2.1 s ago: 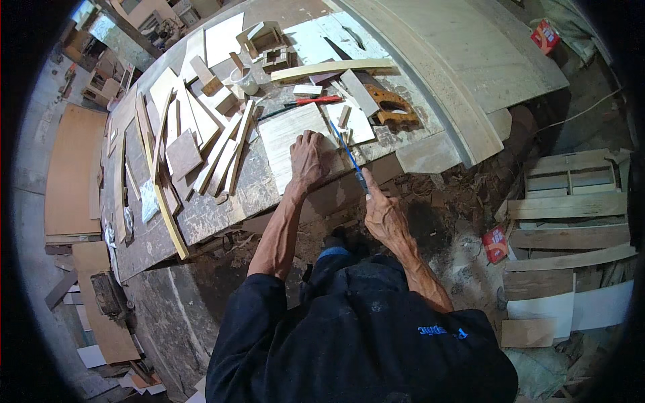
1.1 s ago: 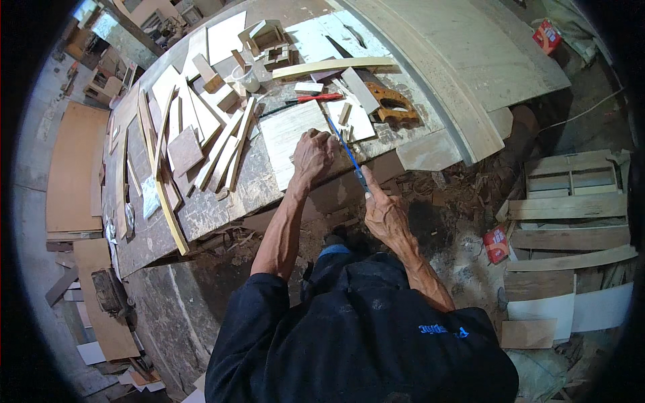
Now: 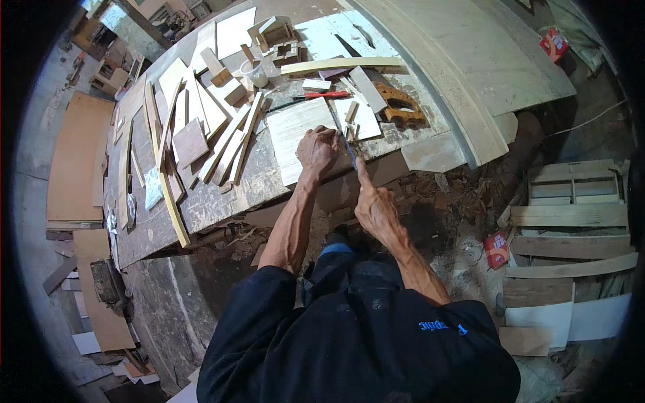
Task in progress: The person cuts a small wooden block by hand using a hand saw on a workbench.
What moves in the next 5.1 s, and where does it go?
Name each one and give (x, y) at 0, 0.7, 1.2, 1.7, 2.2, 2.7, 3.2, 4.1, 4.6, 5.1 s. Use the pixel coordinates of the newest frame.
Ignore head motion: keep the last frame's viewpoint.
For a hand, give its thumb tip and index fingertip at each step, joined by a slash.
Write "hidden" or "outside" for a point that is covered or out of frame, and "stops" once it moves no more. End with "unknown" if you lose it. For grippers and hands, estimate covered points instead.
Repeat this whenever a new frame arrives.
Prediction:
left hand: (338, 135)/(336, 137) (329, 151)/(333, 138) (332, 148)/(335, 137) (330, 151)/(333, 137) (330, 153)/(331, 137) (331, 151)/(331, 138) (340, 133)/(336, 134) (334, 152)/(331, 137) stops
right hand: (360, 195)/(361, 158) (361, 193)/(359, 159) (359, 186)/(361, 148) (358, 181)/(361, 146) (366, 190)/(366, 152) (364, 195)/(362, 157) (364, 194)/(365, 158) (357, 186)/(361, 150) (358, 188)/(362, 150) (355, 183)/(360, 144)

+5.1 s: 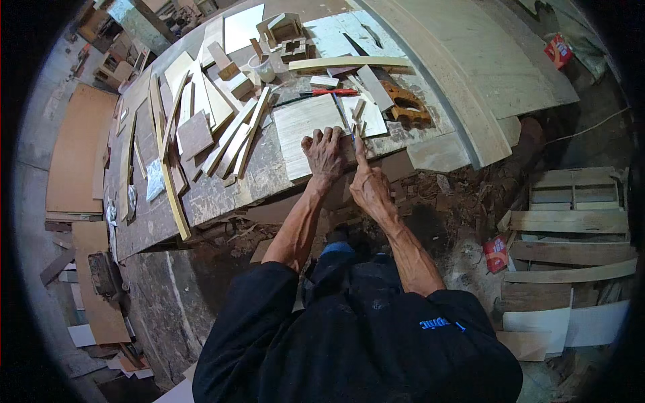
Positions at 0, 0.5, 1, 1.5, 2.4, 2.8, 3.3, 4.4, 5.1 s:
small blue hand saw: (355, 134) (355, 138) (356, 146) (359, 150) (356, 140) (357, 135) (351, 143) (354, 151) (353, 134)
right hand: (360, 180)/(365, 141) (360, 185)/(365, 144) (362, 192)/(367, 152) (368, 198)/(374, 158) (363, 189)/(367, 148) (359, 182)/(365, 139) (362, 188)/(366, 150) (366, 194)/(369, 159) (361, 177)/(363, 143)

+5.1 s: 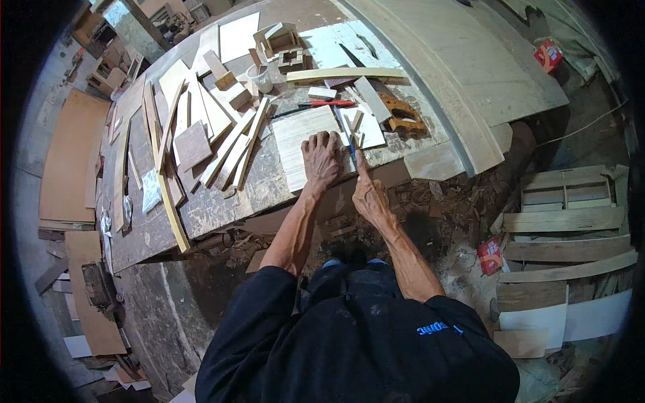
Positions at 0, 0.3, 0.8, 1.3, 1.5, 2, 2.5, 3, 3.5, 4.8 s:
small blue hand saw: (351, 144) (351, 151) (354, 159) (355, 156) (354, 148) (353, 153) (351, 152) (352, 151) (352, 145) (354, 150)
right hand: (359, 186)/(361, 154) (363, 198)/(365, 163) (374, 214)/(367, 186) (365, 203)/(369, 170) (361, 194)/(366, 159) (366, 197)/(367, 166) (365, 192)/(365, 165) (365, 187)/(363, 153) (361, 179)/(361, 149) (364, 186)/(364, 155)

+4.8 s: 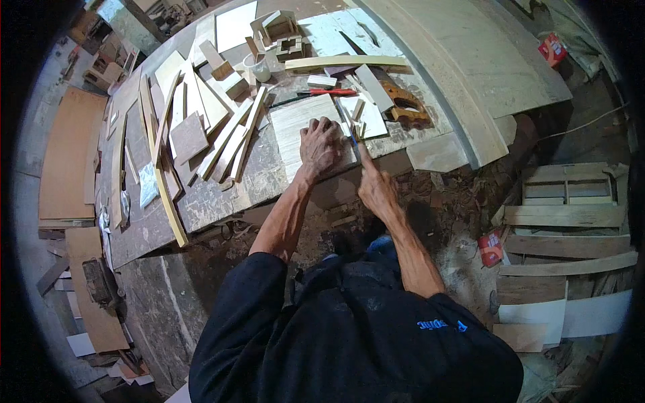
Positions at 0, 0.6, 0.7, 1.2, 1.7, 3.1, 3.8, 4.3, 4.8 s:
small blue hand saw: (354, 141) (357, 152) (352, 135) (350, 136) (353, 141) (354, 140) (355, 149) (355, 144) (357, 165)
right hand: (364, 178)/(364, 146) (368, 191)/(367, 160) (367, 179)/(366, 149) (364, 180)/(363, 147) (366, 178)/(364, 147) (365, 176)/(363, 152) (367, 193)/(368, 162) (366, 186)/(365, 157) (367, 201)/(366, 174)

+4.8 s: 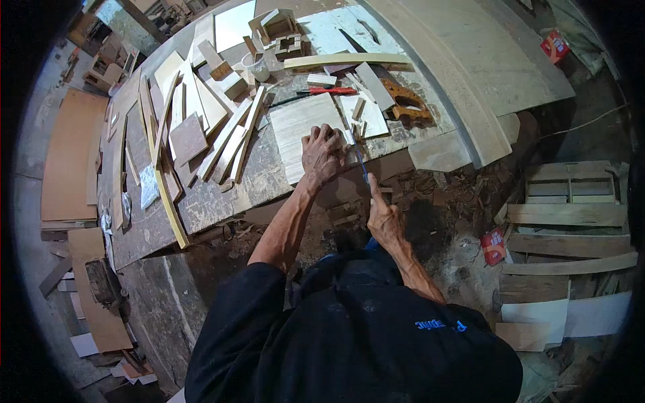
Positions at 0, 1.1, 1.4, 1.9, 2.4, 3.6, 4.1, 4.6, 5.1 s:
small blue hand saw: (362, 164) (361, 148) (361, 142) (361, 149) (362, 154) (365, 145) (362, 165) stops
right hand: (371, 201)/(371, 174) (371, 186)/(367, 157) (366, 173)/(377, 165) (368, 182)/(376, 188) (370, 184)/(376, 188) (368, 185)/(375, 177) (368, 199)/(373, 199) (369, 189)/(376, 190) (369, 184)/(375, 180)

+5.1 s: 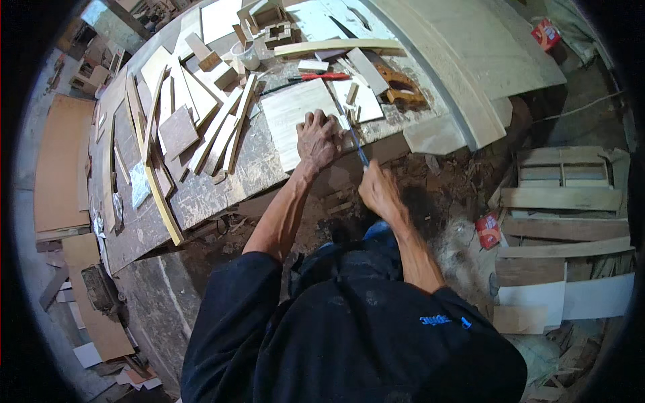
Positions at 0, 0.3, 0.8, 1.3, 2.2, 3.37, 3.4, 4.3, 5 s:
small blue hand saw: (359, 146) (355, 140) (358, 130) (359, 138) (359, 133) (358, 137) (360, 138) (358, 137) (362, 154)

